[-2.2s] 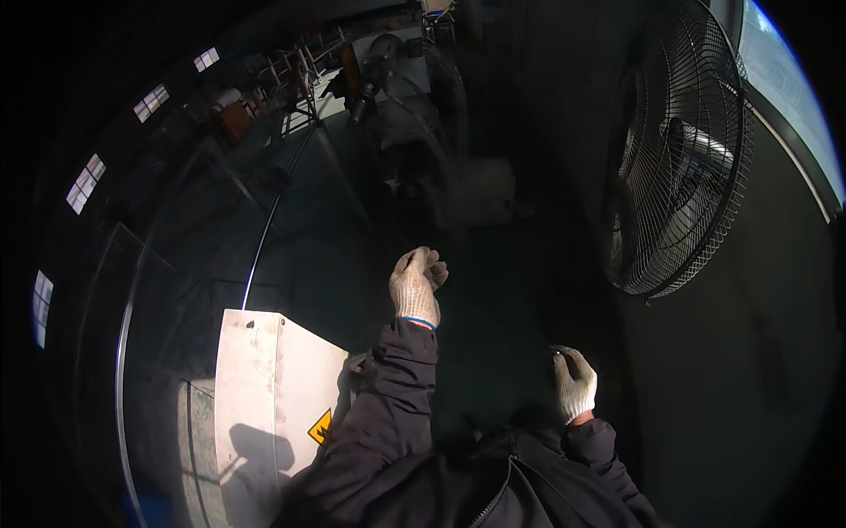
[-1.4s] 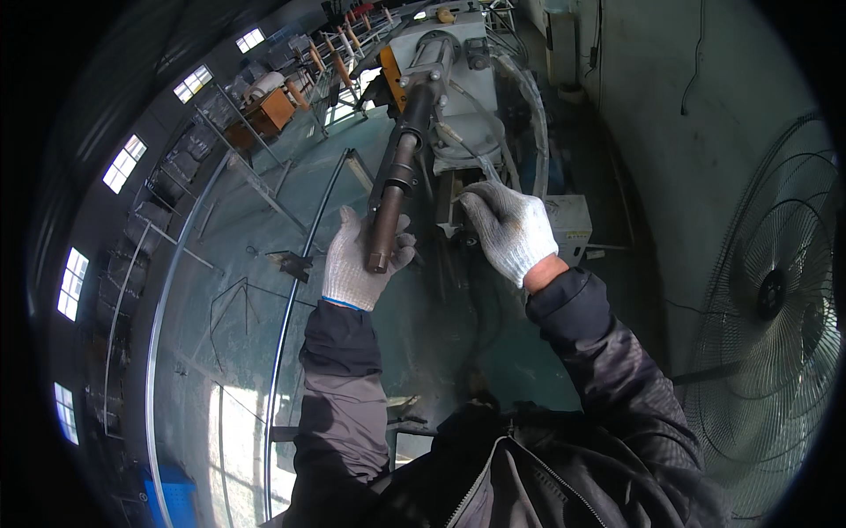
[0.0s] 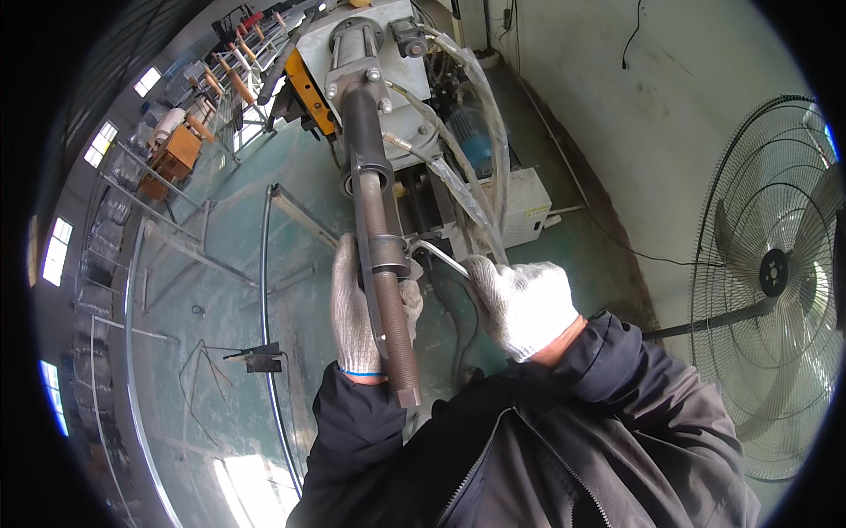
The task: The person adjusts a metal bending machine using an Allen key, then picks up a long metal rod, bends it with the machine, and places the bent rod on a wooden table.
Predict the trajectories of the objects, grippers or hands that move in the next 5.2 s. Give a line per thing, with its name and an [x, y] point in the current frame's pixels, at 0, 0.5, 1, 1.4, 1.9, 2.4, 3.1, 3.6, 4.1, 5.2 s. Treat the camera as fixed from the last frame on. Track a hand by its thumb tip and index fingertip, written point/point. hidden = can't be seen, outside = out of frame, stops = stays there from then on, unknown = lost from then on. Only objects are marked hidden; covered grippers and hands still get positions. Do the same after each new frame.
silver Allen key: [456, 265] [451, 266] [439, 215] [419, 226] [423, 207] [422, 195] [409, 237] [400, 249] [453, 272] [381, 308]
dark metal stop collar: [387, 253] [387, 253] [387, 253] [387, 253] [387, 253] [378, 272] [380, 257] [378, 262] [378, 249] [378, 249]
black ruler gauge arm: [365, 257] [365, 257] [365, 257] [365, 257] [365, 257] [365, 257] [341, 246] [342, 249] [372, 301] [440, 209]
left hand: [340, 245]/[391, 239] [330, 258]/[386, 244] [339, 255]/[392, 249] [348, 277]/[370, 277] [386, 281]/[363, 262] [366, 271]/[367, 275] [327, 273]/[330, 273] [320, 292]/[311, 288] [443, 334]/[447, 336] [363, 312]/[375, 302]
right hand: [486, 290]/[475, 258] [492, 285]/[465, 246] [424, 213]/[386, 168] [419, 217]/[411, 196] [425, 242]/[418, 234] [431, 216]/[420, 195] [397, 255]/[375, 273] [395, 281]/[369, 279] [433, 222]/[419, 253] [389, 288]/[394, 299]

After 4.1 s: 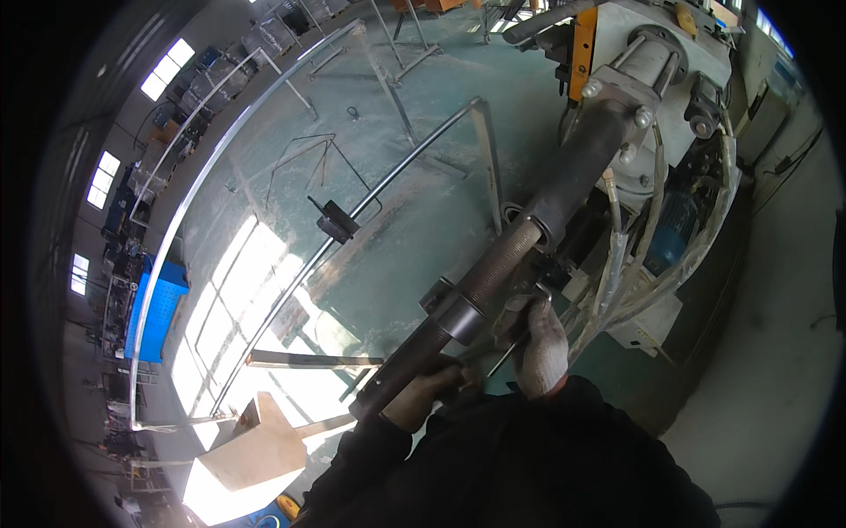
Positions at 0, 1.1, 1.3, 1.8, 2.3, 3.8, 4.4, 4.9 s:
silver Allen key: [513, 346] [438, 308] [400, 289] [397, 257] [383, 253] [344, 254] [346, 295] [361, 297]
dark metal stop collar: [456, 314] [456, 314] [456, 314] [468, 306] [499, 314] [457, 301] stops
black ruler gauge arm: [443, 290] [558, 312] [571, 323] [538, 333] [571, 343] [530, 308] [534, 317] [533, 330]
left hand: [456, 368]/[461, 368] [420, 301]/[441, 297] [385, 275]/[406, 278] [383, 231]/[399, 239] [369, 238]/[391, 243] [339, 239]/[351, 253] [348, 303]/[365, 296] [367, 288]/[395, 284]
right hand: [547, 297]/[511, 302] [458, 304]/[455, 310] [491, 304]/[487, 292] [512, 320]/[508, 297] [583, 321]/[513, 297] [563, 287]/[470, 285] [559, 288]/[476, 291] [559, 300]/[476, 286]

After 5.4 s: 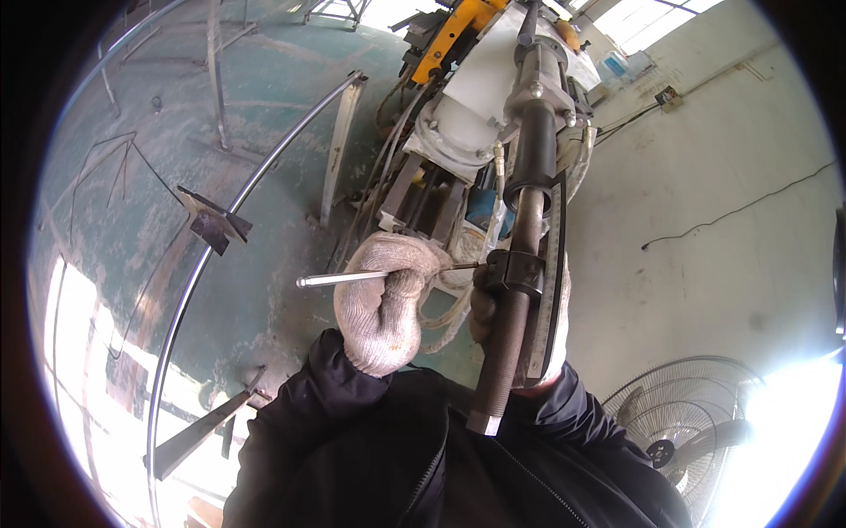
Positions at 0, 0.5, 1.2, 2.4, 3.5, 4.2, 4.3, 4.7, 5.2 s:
silver Allen key: [383, 275] [415, 200] [459, 200] [435, 184] [450, 202] [434, 203] [438, 201] [432, 212] [426, 255]
dark metal stop collar: [514, 272] [519, 273] [523, 275] [521, 277] [517, 273] [515, 270] [516, 270] [515, 265] [508, 254]
black ruler gauge arm: [550, 282] [557, 282] [559, 283] [559, 283] [549, 280] [545, 275] [546, 275] [542, 272] [534, 255]
left hand: [421, 263]/[426, 258] [428, 187]/[439, 210] [468, 178]/[477, 200] [450, 177]/[462, 200] [413, 73]/[437, 106] [390, 78]/[408, 118] [396, 78]/[410, 117] [382, 95]/[387, 138] [337, 161]/[335, 221]
right hand: [558, 262]/[493, 262] [559, 264]/[499, 261] [562, 266]/[496, 264] [566, 266]/[497, 269] [505, 264]/[489, 257] [559, 255]/[503, 256] [559, 254]/[501, 255] [557, 249]/[503, 237] [551, 227]/[508, 234]

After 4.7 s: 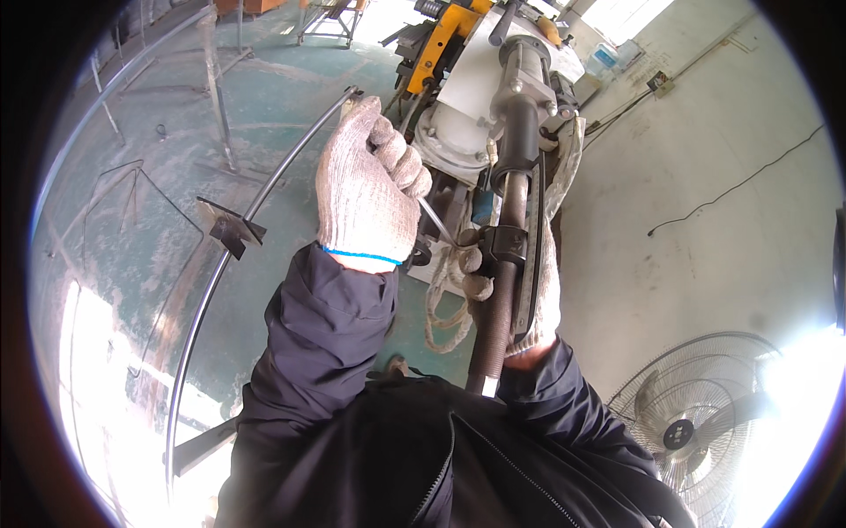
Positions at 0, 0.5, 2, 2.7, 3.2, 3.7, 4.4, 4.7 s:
silver Allen key: [420, 198] [417, 233] [392, 390] hidden hidden hidden [104, 477] [96, 412]
dark metal stop collar: [505, 244] [497, 233] [489, 266] hidden hidden hidden hidden hidden
black ruler gauge arm: [531, 248] [520, 229] hidden hidden hidden hidden hidden hidden
left hand: [369, 103]/[376, 138] [335, 157]/[337, 206] [399, 393]/[393, 396] outside outside unknown
right hand: [544, 226]/[491, 218] [535, 206]/[495, 216] [521, 215]/[489, 205] [350, 387]/[353, 378] [324, 518]/[326, 506] outside [110, 473]/[110, 473] [105, 391]/[105, 392]

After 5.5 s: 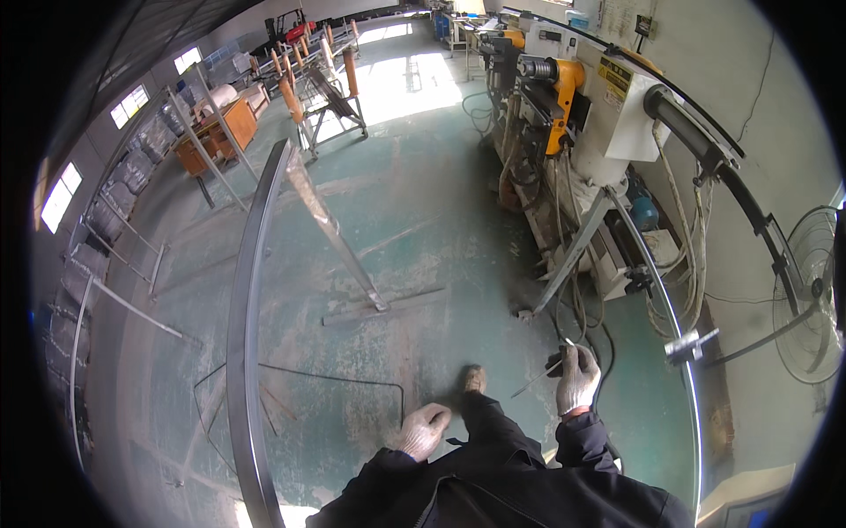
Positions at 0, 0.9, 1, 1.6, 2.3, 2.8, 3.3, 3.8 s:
silver Allen key: [549, 370] [483, 129] [482, 124] [438, 61] [457, 50] [465, 31] [463, 39] [483, 23]
left hand: [447, 414]/[447, 413] [411, 142]/[413, 148] [412, 134]/[414, 139] [407, 90]/[408, 94] [420, 53]/[421, 56] [437, 42]/[441, 44] [481, 23]/[482, 26] [500, 16]/[500, 21]
right hand: [569, 345]/[561, 348] [481, 126]/[484, 130] [479, 121]/[482, 125] [437, 59]/[438, 60] [461, 46]/[462, 50] [464, 30]/[466, 32] [462, 38]/[463, 40] [481, 23]/[483, 24]

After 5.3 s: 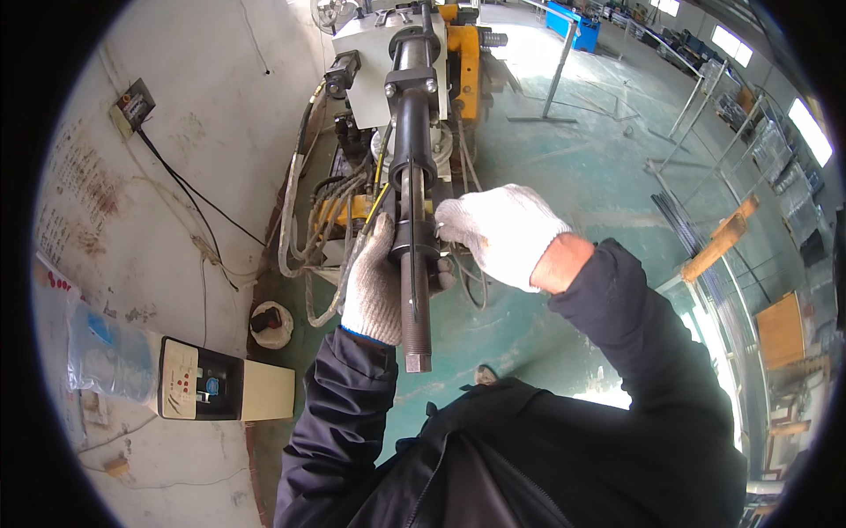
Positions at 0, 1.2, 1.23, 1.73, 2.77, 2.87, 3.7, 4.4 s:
silver Allen key: [439, 219] [447, 198] [440, 193] [436, 210] [449, 230] [442, 229] [438, 236] [469, 238]
dark metal stop collar: [415, 238] [420, 247] [419, 247] [408, 270] [421, 238] stops
left hand: [379, 216]/[428, 224] [390, 232]/[420, 242] [391, 232]/[419, 242] [356, 249]/[414, 265] [386, 216]/[421, 227] [389, 217]/[420, 226] [394, 212]/[422, 222] [394, 215]/[418, 230]
right hand: [453, 234]/[450, 227] [422, 159]/[437, 156] [403, 158]/[422, 152] [441, 213]/[439, 198] [456, 222]/[458, 215] [452, 223]/[456, 218] [440, 226]/[454, 229] [501, 257]/[489, 226]

